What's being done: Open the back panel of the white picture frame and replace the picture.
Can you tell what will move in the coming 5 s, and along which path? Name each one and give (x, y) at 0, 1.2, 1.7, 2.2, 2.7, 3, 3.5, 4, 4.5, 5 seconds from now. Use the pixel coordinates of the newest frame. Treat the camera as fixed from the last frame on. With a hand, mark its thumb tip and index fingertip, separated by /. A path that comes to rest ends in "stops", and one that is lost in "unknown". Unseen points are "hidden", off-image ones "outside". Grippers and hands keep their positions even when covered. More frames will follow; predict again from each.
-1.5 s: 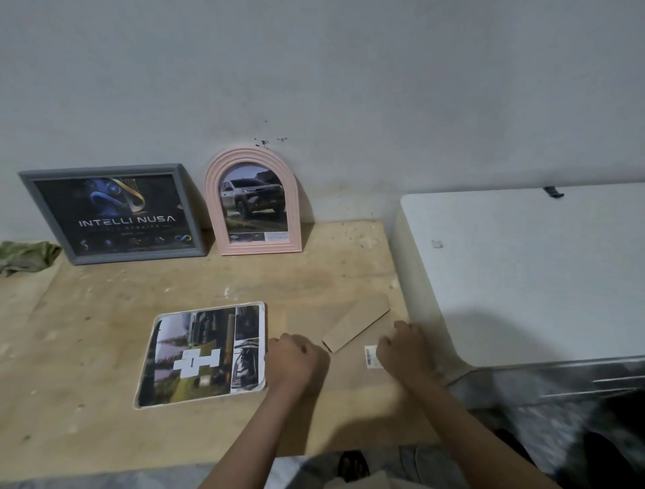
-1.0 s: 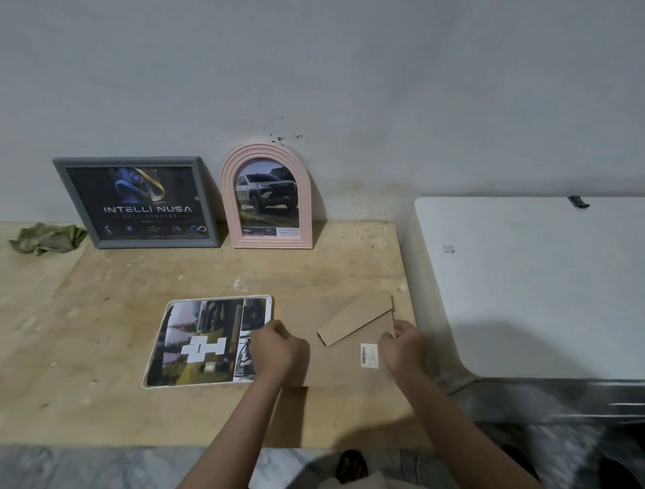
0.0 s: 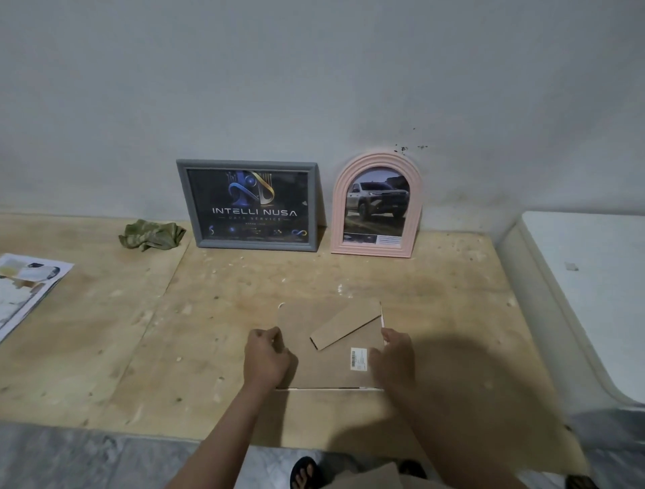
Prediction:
left hand: (281, 353)/(276, 347) (295, 361)/(289, 331) (285, 377)/(295, 316) (299, 383)/(309, 308) (309, 379)/(313, 312) (346, 359)/(341, 306) (341, 363)/(344, 308) (341, 363)/(345, 307) (347, 345)/(346, 305) (345, 345)/(336, 321)
right hand: (374, 354)/(379, 339) (381, 369)/(381, 350) (361, 373)/(383, 325) (342, 344)/(363, 312) (345, 350)/(365, 313) (391, 322)/(394, 309) (388, 318)/(386, 320) (392, 305)/(388, 307) (385, 324)/(387, 318) (379, 316)/(387, 322)

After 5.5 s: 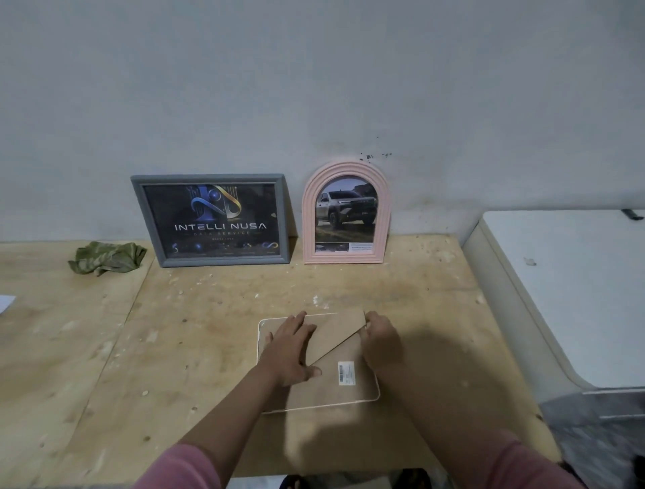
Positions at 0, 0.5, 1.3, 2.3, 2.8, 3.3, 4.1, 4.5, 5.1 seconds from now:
brown cardboard back panel with stand: (316, 361) (312, 358) (318, 319) (323, 294) (324, 300) (321, 306) hidden hidden hidden
white picture frame with car picture: (316, 362) (312, 359) (319, 320) (324, 295) (325, 300) (321, 300) (316, 291) (298, 285) (253, 297)
left hand: (321, 371)/(312, 323) (265, 334)/(256, 352) (265, 297)/(264, 313) (274, 345)/(284, 325) (282, 309)/(279, 317) (236, 288)/(268, 283) (232, 286)/(272, 283) (246, 303)/(270, 296) (204, 326)/(228, 309)
right hand: (366, 334)/(365, 332) (352, 306)/(357, 327) (359, 279)/(355, 279) (369, 297)/(369, 299) (374, 301)/(374, 302) (385, 287)/(367, 287) (379, 300)/(365, 296) (357, 314)/(346, 302) (323, 289)/(306, 298)

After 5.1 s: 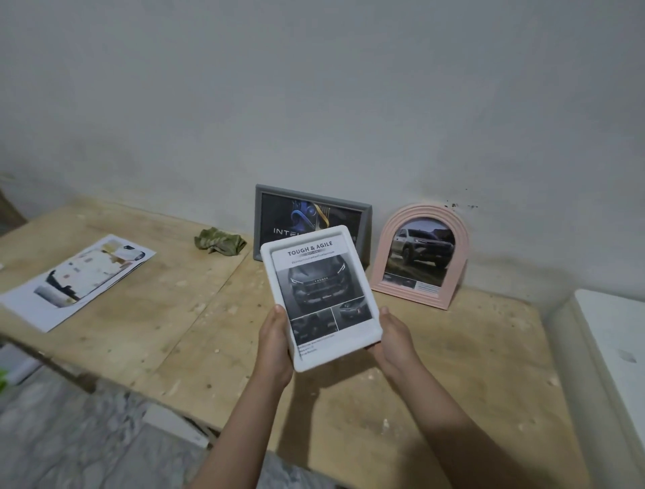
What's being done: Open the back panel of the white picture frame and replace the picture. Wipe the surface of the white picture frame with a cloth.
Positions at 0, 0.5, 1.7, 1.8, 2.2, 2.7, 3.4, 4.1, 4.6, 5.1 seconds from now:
white picture frame with car picture: (321, 297) (189, 302) (139, 255) (142, 252) (154, 237) (183, 225) (194, 250) (186, 252) (197, 238) (216, 253)
green cloth: (220, 242) (220, 242) (206, 217) (188, 200) (132, 226) (184, 196) (220, 203) (220, 261) (188, 281) (194, 191)
left hand: (279, 305)/(299, 300) (138, 310)/(165, 304) (101, 261)/(122, 259) (108, 257)/(127, 255) (124, 239)/(134, 241) (154, 224)/(158, 238) (163, 247)/(159, 255) (154, 250)/(155, 263) (165, 240)/(162, 247) (181, 242)/(180, 260)
right hand: (381, 309)/(364, 313) (258, 300)/(251, 299) (207, 224)/(205, 219) (193, 212)/(185, 198) (161, 245)/(133, 224) (204, 224)/(184, 194) (244, 235)/(216, 201) (227, 272)/(224, 249) (204, 303)/(184, 285) (226, 226)/(187, 191)

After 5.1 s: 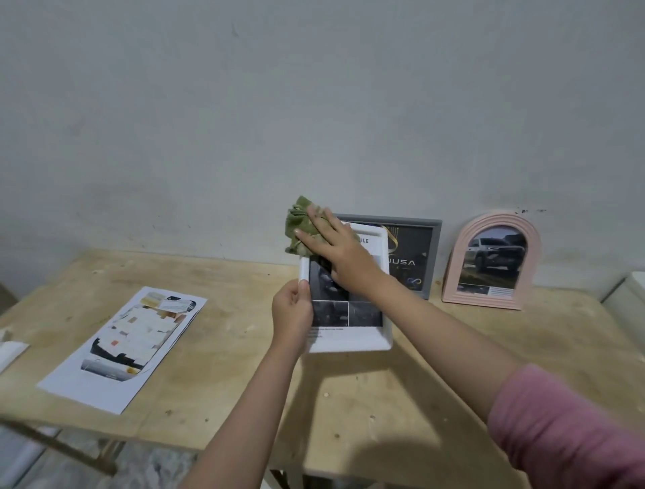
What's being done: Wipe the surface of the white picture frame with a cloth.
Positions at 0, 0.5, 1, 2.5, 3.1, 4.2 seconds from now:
white picture frame with car picture: (346, 289) (318, 275) (301, 241) (313, 281) (321, 290) (322, 281)
green cloth: (301, 227) (348, 239) (359, 309) (350, 288) (279, 296) (401, 312)
left hand: (302, 283)/(309, 302) (277, 281)/(279, 299) (264, 258)/(275, 268) (262, 262)/(289, 266) (259, 261)/(294, 265) (287, 265)/(296, 267)
right hand: (340, 259)/(300, 228) (369, 265)/(351, 230) (384, 311)/(360, 296) (382, 279)/(349, 273) (324, 299)/(284, 296) (397, 321)/(404, 296)

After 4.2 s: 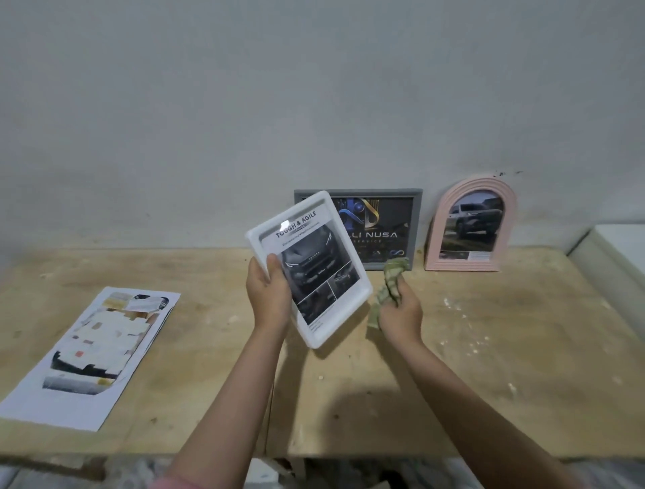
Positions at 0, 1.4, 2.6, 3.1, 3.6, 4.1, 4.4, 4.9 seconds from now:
white picture frame with car picture: (309, 268) (204, 296) (297, 277) (463, 273) (601, 262) (595, 247) (592, 258) (576, 266)
green cloth: (388, 289) (251, 255) hidden (246, 267) (246, 267) hidden hidden hidden
left hand: (270, 255)/(280, 255) (139, 292)/(158, 295) (244, 266)/(266, 269) (408, 274)/(414, 283) (542, 257)/(550, 263) (545, 242)/(554, 245) (542, 252)/(547, 254) (526, 263)/(533, 267)
right hand: (388, 302)/(394, 275) (264, 257)/(253, 251) (328, 244)/(322, 253) (515, 267)/(507, 272) outside outside (641, 267)/(633, 258) (625, 277)/(620, 275)

